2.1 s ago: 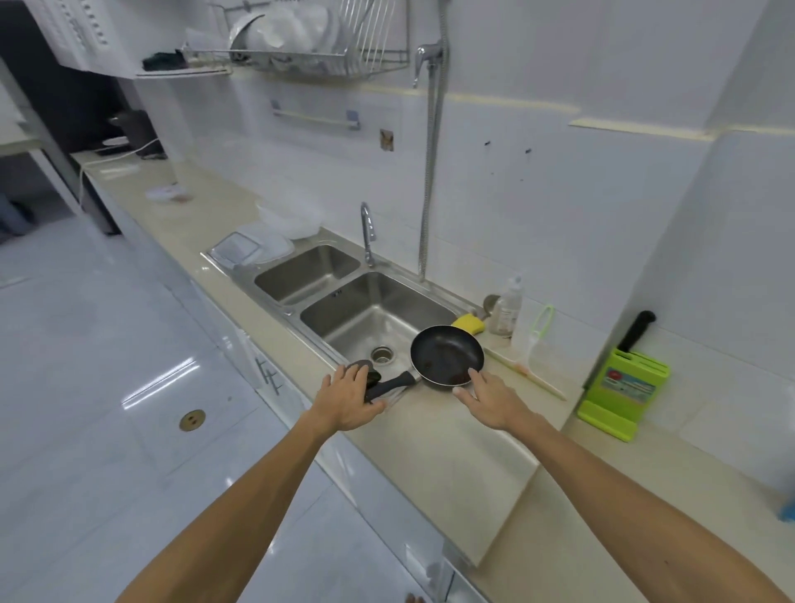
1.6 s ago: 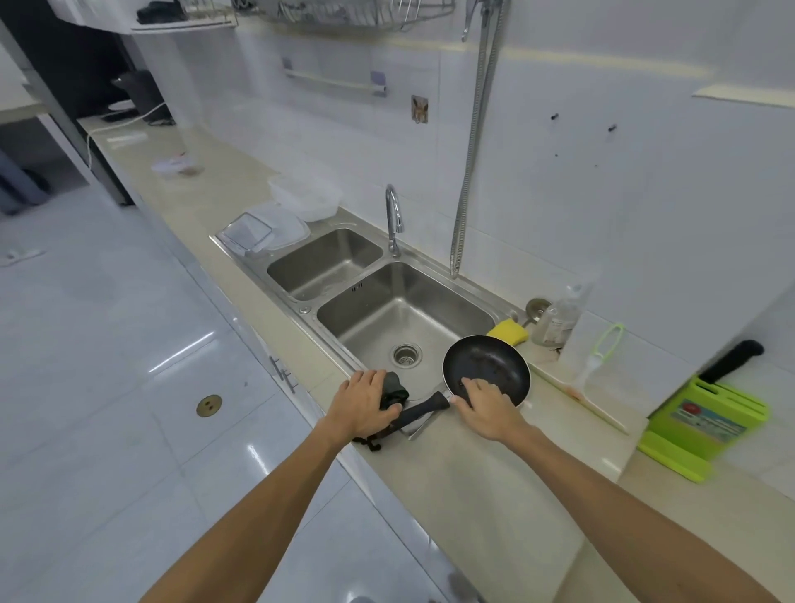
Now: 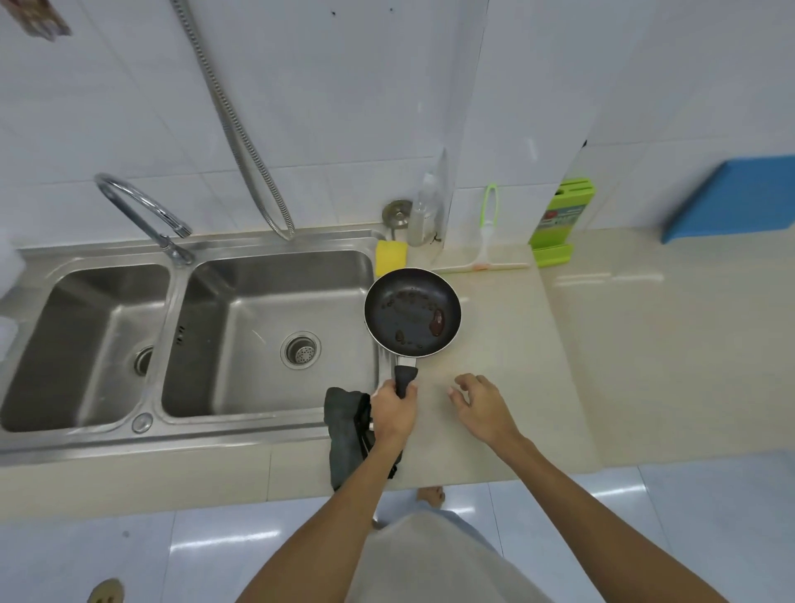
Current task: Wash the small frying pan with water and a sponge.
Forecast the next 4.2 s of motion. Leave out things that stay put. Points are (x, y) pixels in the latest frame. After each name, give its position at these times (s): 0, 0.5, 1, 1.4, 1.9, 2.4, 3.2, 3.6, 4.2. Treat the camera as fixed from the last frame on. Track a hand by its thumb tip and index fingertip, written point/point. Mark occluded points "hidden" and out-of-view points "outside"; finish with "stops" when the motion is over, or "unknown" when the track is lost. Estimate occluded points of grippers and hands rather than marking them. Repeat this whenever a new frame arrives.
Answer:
small black frying pan: (412, 312) (371, 302) (265, 308) (234, 315) (232, 292) (242, 296) (252, 308) (251, 325) (276, 326)
yellow sponge: (391, 257) (391, 257) (391, 257) (391, 257) (391, 257) (391, 257) (385, 252) (381, 251) (270, 272)
left hand: (413, 382)/(411, 396) (350, 382)/(345, 395) (208, 388)/(190, 407) (159, 379)/(141, 392) (170, 348)/(142, 355) (176, 349)/(161, 357) (193, 359)/(177, 364) (185, 373)/(167, 376) (203, 367)/(192, 371)
right hand: (451, 388)/(457, 382) (409, 359)/(409, 357) (222, 322)/(226, 312) (133, 285)/(150, 255) (143, 256)/(159, 231) (140, 280)/(150, 247) (375, 263)/(397, 252) (373, 263)/(394, 253) (272, 287)/(276, 266)

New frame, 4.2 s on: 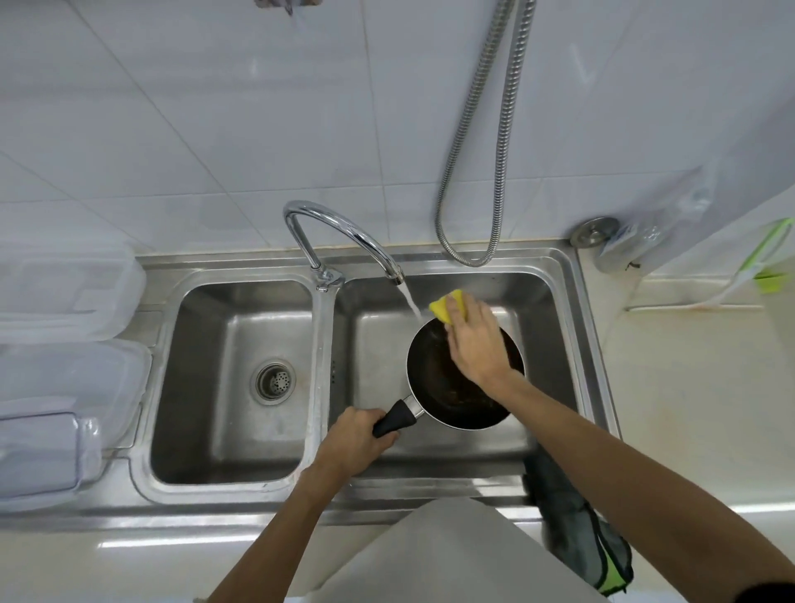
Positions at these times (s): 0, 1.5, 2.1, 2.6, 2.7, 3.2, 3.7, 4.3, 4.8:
small black frying pan: (461, 375) (455, 341) (446, 330) (435, 330) (434, 329) (414, 347) (412, 319) (418, 324) (404, 338)
yellow sponge: (448, 307) (394, 314) (413, 305) (407, 353) (396, 340) (435, 345) (476, 350) (382, 324) (381, 306)
left hand: (396, 431)/(382, 435) (381, 388)/(369, 390) (378, 395)/(368, 397) (373, 389)/(363, 394) (372, 390)/(363, 392) (374, 398)/(361, 387) (371, 369)/(363, 401) (372, 380)/(352, 395) (356, 394)/(340, 402)
right hand: (454, 327)/(455, 299) (403, 331)/(387, 319) (414, 313)/(412, 298) (398, 363)/(399, 365) (383, 346)/(388, 349) (418, 301)/(420, 299) (449, 318)/(450, 328) (389, 356)/(370, 329) (417, 281)/(410, 280)

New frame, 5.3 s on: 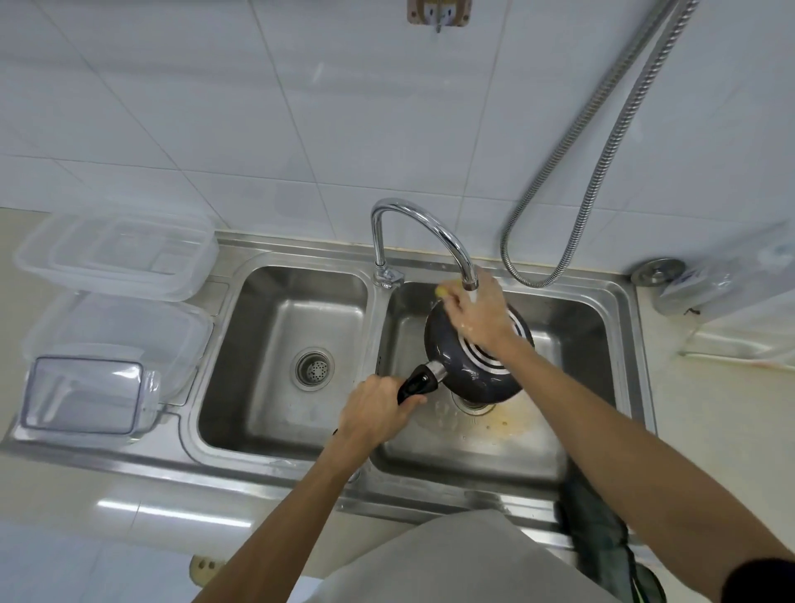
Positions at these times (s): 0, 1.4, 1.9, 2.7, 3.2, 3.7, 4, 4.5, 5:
small black frying pan: (478, 352) (498, 360) (480, 367) (455, 335) (452, 328) (477, 343) (470, 352) (486, 343) (499, 351)
yellow sponge: (443, 293) (439, 335) (494, 302) (492, 303) (511, 312) (471, 333) (492, 356) (443, 332) (485, 308)
left hand: (423, 394)/(399, 402) (427, 401)/(415, 406) (415, 405)/(398, 411) (408, 399)/(397, 389) (416, 386)/(412, 407) (433, 399)/(430, 421) (427, 403)/(423, 429) (435, 399)/(421, 422) (449, 408)/(442, 433)
right hand: (450, 294)/(447, 292) (435, 361)/(424, 342) (501, 301)/(492, 301) (506, 320)/(504, 295) (521, 331)/(524, 307) (461, 361)/(469, 330) (486, 379)/(487, 354) (454, 353)/(438, 333) (499, 331)/(486, 317)

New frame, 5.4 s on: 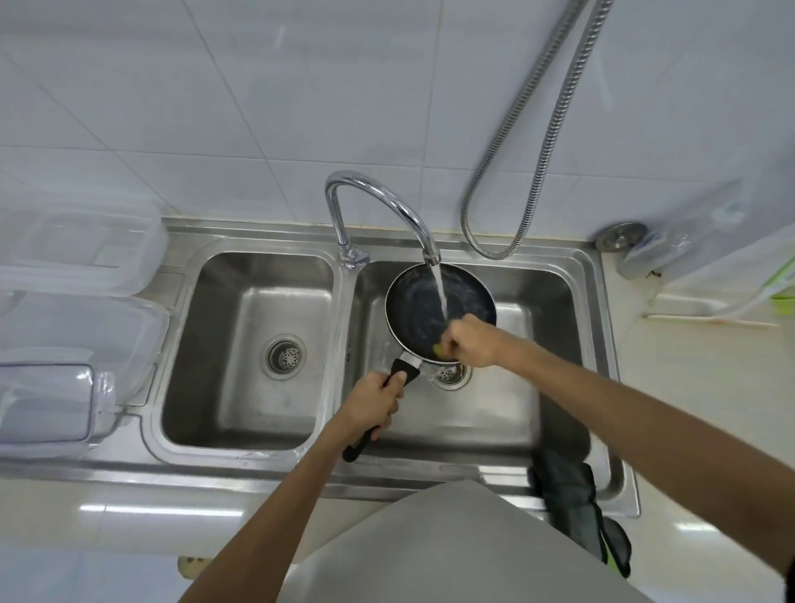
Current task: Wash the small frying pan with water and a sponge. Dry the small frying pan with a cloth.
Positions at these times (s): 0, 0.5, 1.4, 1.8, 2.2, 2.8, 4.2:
small black frying pan: (440, 313) (446, 345) (431, 347) (425, 351) (426, 350) (451, 346) (494, 414)
yellow sponge: (442, 349) (599, 277) (607, 299) stops
dark grey and green cloth: (576, 510) (576, 510) (576, 510) (576, 510) (576, 510) (576, 510) (565, 534)
left hand: (402, 373)/(398, 397) (417, 395)/(404, 421) (416, 389)/(409, 416) (408, 396)/(398, 423) (407, 398)/(399, 427) (430, 406)/(423, 427) (464, 480)/(457, 506)
right hand: (451, 349)/(453, 359) (617, 303)/(604, 289) (424, 316)/(418, 299) (349, 317)/(337, 271) (358, 294)/(349, 241) (479, 378)/(486, 334) (523, 537)/(530, 498)

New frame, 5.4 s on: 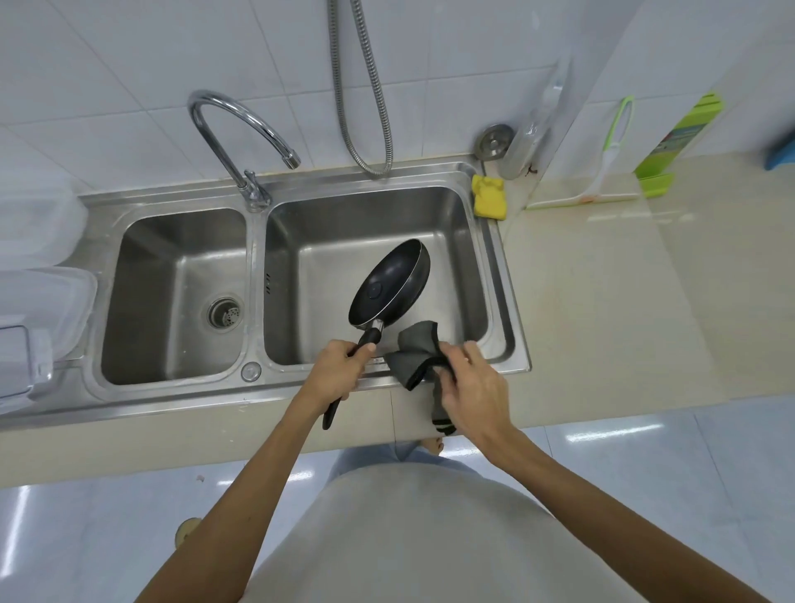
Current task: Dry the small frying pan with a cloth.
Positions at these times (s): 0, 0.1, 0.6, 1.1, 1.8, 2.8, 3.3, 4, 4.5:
small black frying pan: (390, 285) (389, 279) (410, 289) (408, 299) (395, 295) (423, 261) (436, 234) (440, 209) (434, 197)
dark grey and green cloth: (427, 367) (447, 365) (475, 372) (484, 371) (488, 371) (452, 260) (460, 217) (456, 175) (431, 211)
left hand: (371, 344)/(367, 365) (370, 339)/(365, 360) (387, 351)/(379, 373) (383, 359)/(373, 380) (374, 358)/(368, 381) (393, 329)/(387, 349) (403, 300)/(392, 323) (393, 273)/(384, 300) (392, 256)/(381, 289)
right hand: (442, 372)/(444, 348) (461, 353)/(473, 331) (473, 376)/(484, 347) (456, 424)/(450, 408) (449, 374)/(462, 352) (417, 281)/(431, 245) (449, 187)/(463, 153) (451, 121)/(453, 150) (386, 204)/(380, 192)

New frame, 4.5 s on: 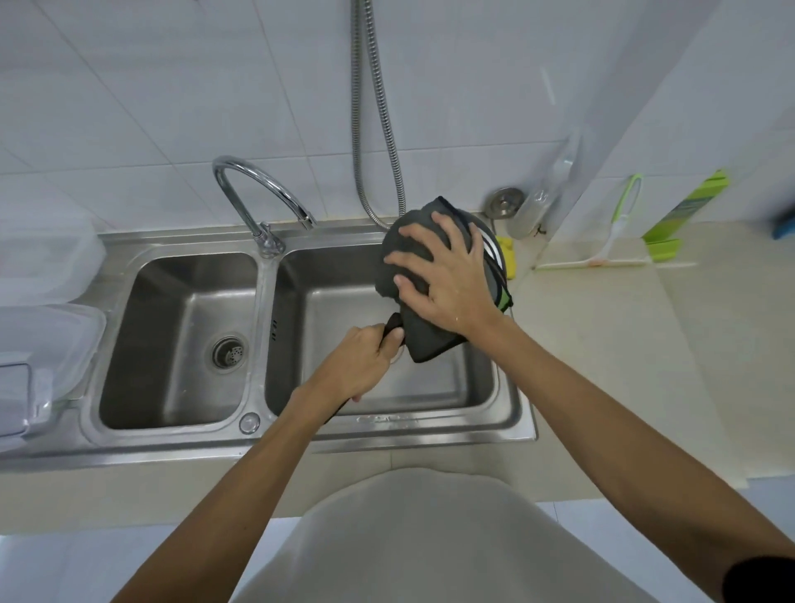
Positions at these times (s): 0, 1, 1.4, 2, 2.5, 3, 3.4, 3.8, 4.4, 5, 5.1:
small black frying pan: (445, 270) (434, 266) (434, 256) (444, 244) (450, 266) (441, 270) (432, 252) (456, 295) (455, 287) (436, 259) (436, 272)
dark grey and green cloth: (441, 279) (476, 266) (465, 271) (480, 258) (487, 238) (472, 262) (465, 316) (469, 276) (491, 269) (458, 300) (481, 298)
left hand: (400, 325)/(388, 357) (389, 323)/(386, 361) (399, 320)/(396, 359) (411, 315)/(409, 354) (404, 341)/(386, 367) (382, 329)/(360, 332) (378, 342)/(367, 343) (391, 366)/(375, 367) (402, 370)/(384, 371) (371, 342)/(351, 341) (368, 345)/(347, 345)
right hand: (397, 275)/(392, 261) (493, 248)/(482, 226) (462, 270)/(456, 243) (478, 258)/(474, 234) (489, 187)/(475, 190) (449, 200)/(475, 222) (460, 267)/(482, 284) (475, 236)/(484, 247) (468, 293)/(478, 252) (437, 319)/(410, 307) (469, 322)/(444, 318)

